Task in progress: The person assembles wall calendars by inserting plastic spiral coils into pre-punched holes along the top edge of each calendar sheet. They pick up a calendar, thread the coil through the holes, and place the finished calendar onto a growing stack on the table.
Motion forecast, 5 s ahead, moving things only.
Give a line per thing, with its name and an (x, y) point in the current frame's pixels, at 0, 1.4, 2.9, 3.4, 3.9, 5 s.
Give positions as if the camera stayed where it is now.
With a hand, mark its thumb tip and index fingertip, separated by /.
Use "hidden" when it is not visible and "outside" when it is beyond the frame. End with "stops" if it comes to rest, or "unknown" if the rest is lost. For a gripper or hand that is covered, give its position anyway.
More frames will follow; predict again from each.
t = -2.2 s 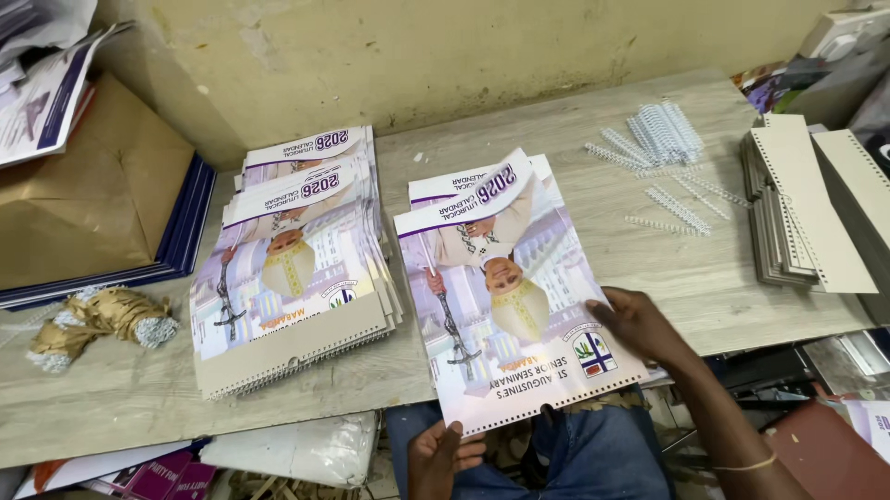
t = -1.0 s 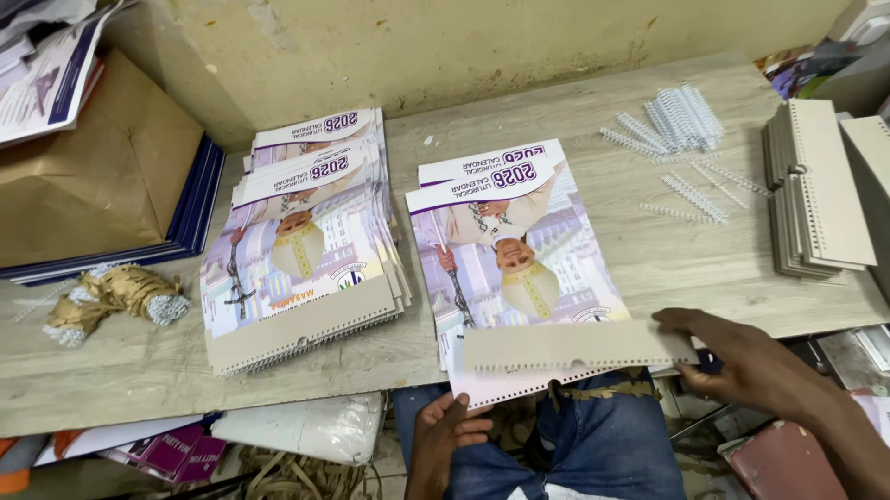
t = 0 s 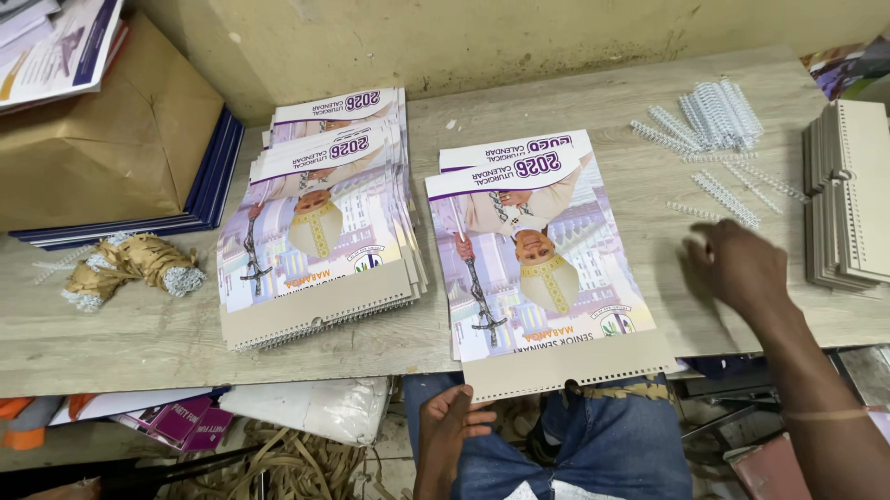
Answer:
white binding coil: (699, 214) (528, 387) (527, 388) (523, 393) (519, 392) (508, 395)
white binding coil: (726, 199) (726, 199) (662, 223) (722, 202) (691, 226) (618, 378)
left hand: (469, 397)/(476, 393) (494, 397)/(493, 391) (503, 391)/(513, 400) (497, 391)/(496, 408) (496, 389)/(506, 400) (560, 378)/(570, 385)
right hand: (682, 253)/(687, 241) (521, 423)/(523, 433) (639, 259)/(676, 230) (705, 190)/(715, 184) (714, 192)/(718, 195) (598, 390)/(597, 392)

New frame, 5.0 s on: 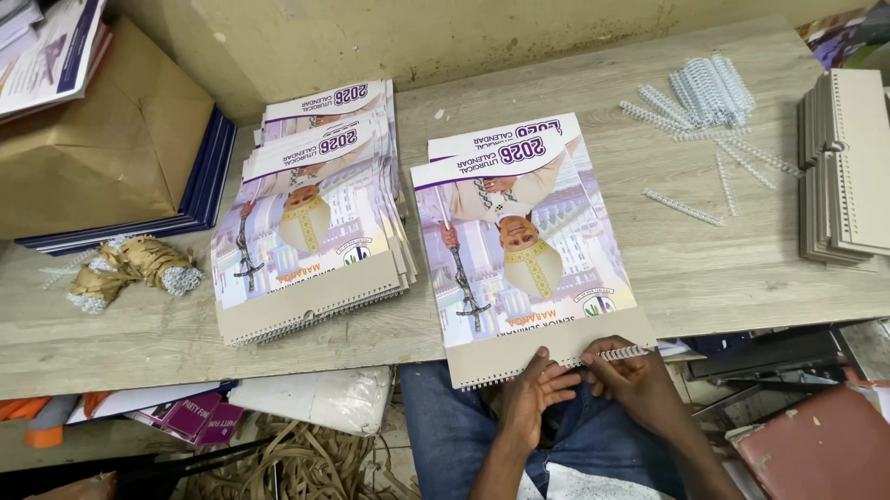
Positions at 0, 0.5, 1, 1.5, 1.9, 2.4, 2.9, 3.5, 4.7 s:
2026 liturgical calendar: (526, 250) (518, 249) (517, 247) (513, 250) (520, 254) (407, 172) (307, 229) (302, 224) (302, 224)
2026 liturgical calendar: hidden hidden hidden hidden hidden (520, 235) (520, 235) (520, 235) (547, 267)
punched grey cardboard strip: (551, 349) (540, 343) (534, 349) (522, 349) (532, 352) (419, 322) (310, 298) stops
white binding coil: (498, 378) (490, 372) (483, 375) (470, 372) (478, 377) (342, 355) (262, 331) (260, 327) hidden
white binding coil: (606, 357) (603, 356) (588, 363) (575, 362) (581, 367) (492, 340) (357, 296) (357, 296) hidden
left hand: (547, 359)/(560, 366) (562, 366)/(561, 375) (555, 365)/(560, 377) (550, 366)/(539, 385) (530, 375)/(522, 385) (338, 375)/(339, 366) (261, 340)/(265, 343) (565, 341)/(552, 328) (482, 372)/(482, 370)
right hand: (586, 370)/(585, 371) (581, 364)/(592, 388) (609, 366)/(609, 374) (612, 359)/(607, 363) (602, 366)/(595, 374) (518, 334)/(498, 373) (362, 291)/(371, 309) (620, 378)/(610, 400) (862, 211)/outside

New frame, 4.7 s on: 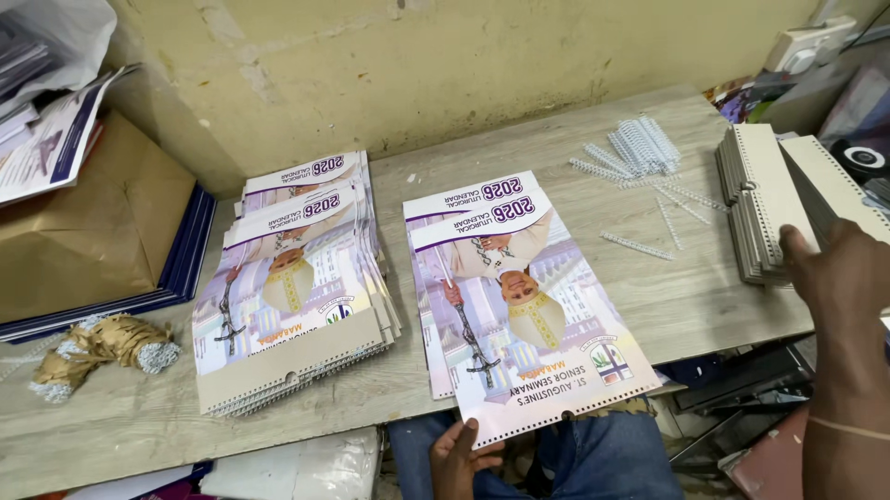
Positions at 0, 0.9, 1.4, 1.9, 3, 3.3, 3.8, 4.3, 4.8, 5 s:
punched grey cardboard strip: (776, 187) (563, 397) (557, 398) (563, 396) (567, 391) (565, 391) (569, 385) (572, 386) (566, 386) (551, 390)
white binding coil: (637, 246) (637, 246) (637, 246) (618, 211) (546, 373) (543, 420) (527, 434) (528, 425) (521, 424) (506, 427)
left hand: (474, 424)/(474, 423) (465, 432)/(471, 425) (464, 432)/(466, 425) (468, 432)/(471, 429) (477, 430)/(487, 427) (477, 428)/(491, 425) (497, 438)/(497, 424) (501, 437)/(493, 424) (493, 427)/(488, 428) (499, 427)/(512, 429)
right hand: (783, 241)/(820, 256) (647, 410)/(620, 372) (624, 385)/(608, 355) (619, 230)/(618, 230) (549, 377)/(546, 385) (511, 437)/(516, 441) (507, 443)/(516, 444) (537, 427)/(535, 440) (554, 407)/(552, 427) (553, 427)/(561, 466)

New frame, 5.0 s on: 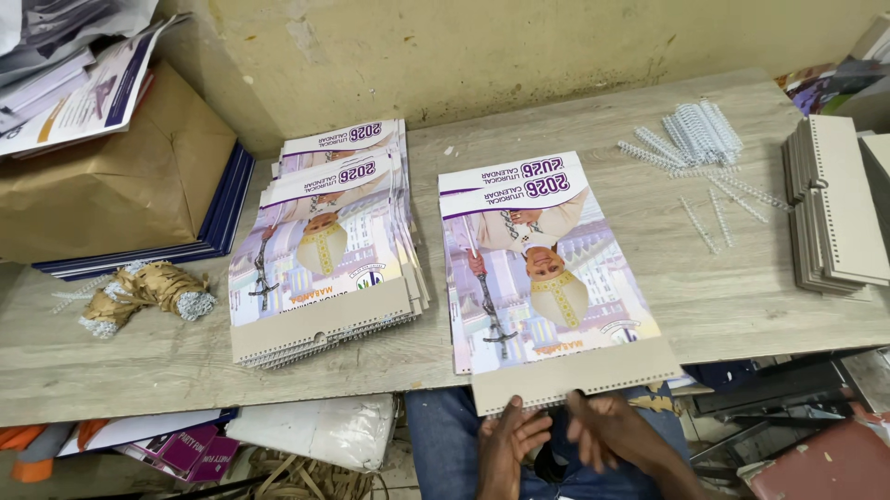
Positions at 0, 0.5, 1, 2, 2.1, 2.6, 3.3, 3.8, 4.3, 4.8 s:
white binding coil: (697, 224) (697, 224) (701, 220) (631, 408) (626, 403) (629, 399) (626, 392) (625, 389) (622, 391) (616, 385)
left hand: (519, 404)/(531, 408) (510, 400)/(518, 407) (508, 401)/(519, 408) (559, 394)/(572, 400) (557, 393)/(570, 402) (558, 395)/(570, 403) (585, 398)/(591, 415) (576, 395)/(585, 409) (578, 398)/(585, 401) (542, 398)/(549, 403)
right hand: (575, 411)/(578, 450) (663, 291)/(672, 323) (687, 233)/(705, 229) (620, 406)/(608, 427) (601, 412)/(600, 434) (586, 409)/(623, 453) (600, 396)/(597, 402) (592, 399)/(596, 414) (648, 385)/(645, 389) (633, 391)/(626, 392)

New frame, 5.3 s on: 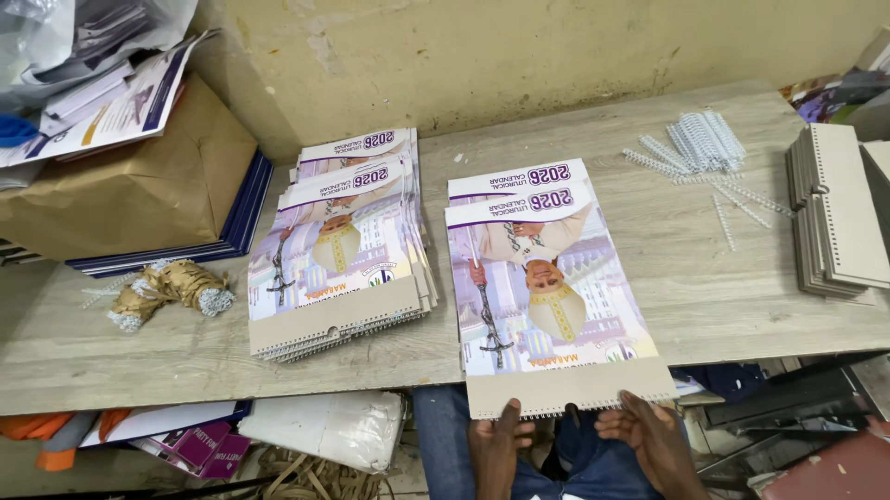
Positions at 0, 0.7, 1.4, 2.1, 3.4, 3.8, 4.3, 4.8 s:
2026 liturgical calendar: (552, 292) (320, 219) (337, 257) stops
2026 liturgical calendar: hidden (532, 263) (532, 263) (535, 259) (550, 289) (557, 280) (552, 278) (552, 275)
punched grey cardboard strip: (570, 387) (335, 310) (340, 320) stops
punched grey cardboard strip: (851, 201) (851, 201) (851, 201) (851, 201) (883, 158) (583, 356) (578, 363) (578, 364)
white binding coil: (517, 414) (277, 344) (294, 351) (294, 351) hidden hidden hidden hidden
white binding coil: (623, 401) (389, 312) (385, 323) (385, 323) hidden hidden hidden hidden
left hand: (517, 408)/(517, 428) (278, 341)/(260, 371) (562, 375)/(551, 345) (529, 373)/(540, 411) (486, 397)/(483, 400) (495, 393)/(494, 394) (484, 398)/(494, 400) (489, 402)/(491, 398)
right hand: (626, 402)/(614, 418) (385, 311)/(375, 340) (533, 422)/(544, 452) (580, 330)/(566, 367) outside (704, 384)/(682, 370) (691, 373)/(677, 359) (698, 350)/(696, 330)

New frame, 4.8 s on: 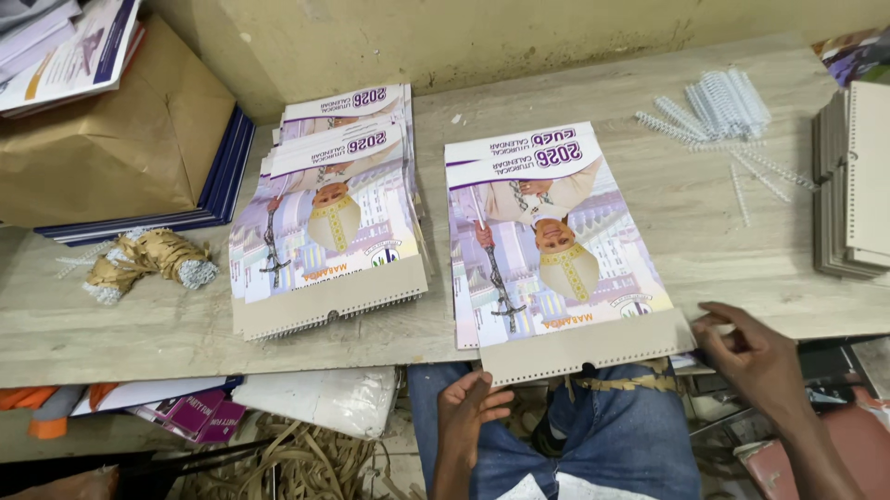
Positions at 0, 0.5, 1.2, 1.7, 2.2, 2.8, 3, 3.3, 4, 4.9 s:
punched grey cardboard strip: (584, 347) (586, 347) (588, 342) (587, 345) (589, 343) (578, 351) (575, 354) (570, 358) (579, 360) (564, 359)
white binding coil: (738, 193) (669, 213) (532, 377) (536, 378) (539, 376) (528, 381) (527, 383) (518, 382) (519, 384) (506, 384)
white binding coil: (762, 178) (762, 178) (762, 178) (762, 178) (762, 178) (740, 183) (700, 235) (688, 249) (622, 369) (610, 375)
left hand: (489, 383)/(490, 377) (490, 384)/(495, 382) (508, 383)/(509, 377) (509, 382)/(508, 388) (514, 380)/(503, 375) (521, 380)/(532, 392) (516, 381)/(526, 398) (508, 381)/(522, 396) (571, 375)/(578, 380) (582, 381)/(583, 391)
right hand: (710, 335)/(708, 314) (674, 220)/(678, 249) (529, 393)/(533, 375) (541, 378)/(536, 397) (573, 360)/(566, 385) (699, 201)/(749, 182) (688, 256)/(713, 232) (681, 260)/(704, 285) (611, 379)/(632, 398) (642, 371)/(645, 377)

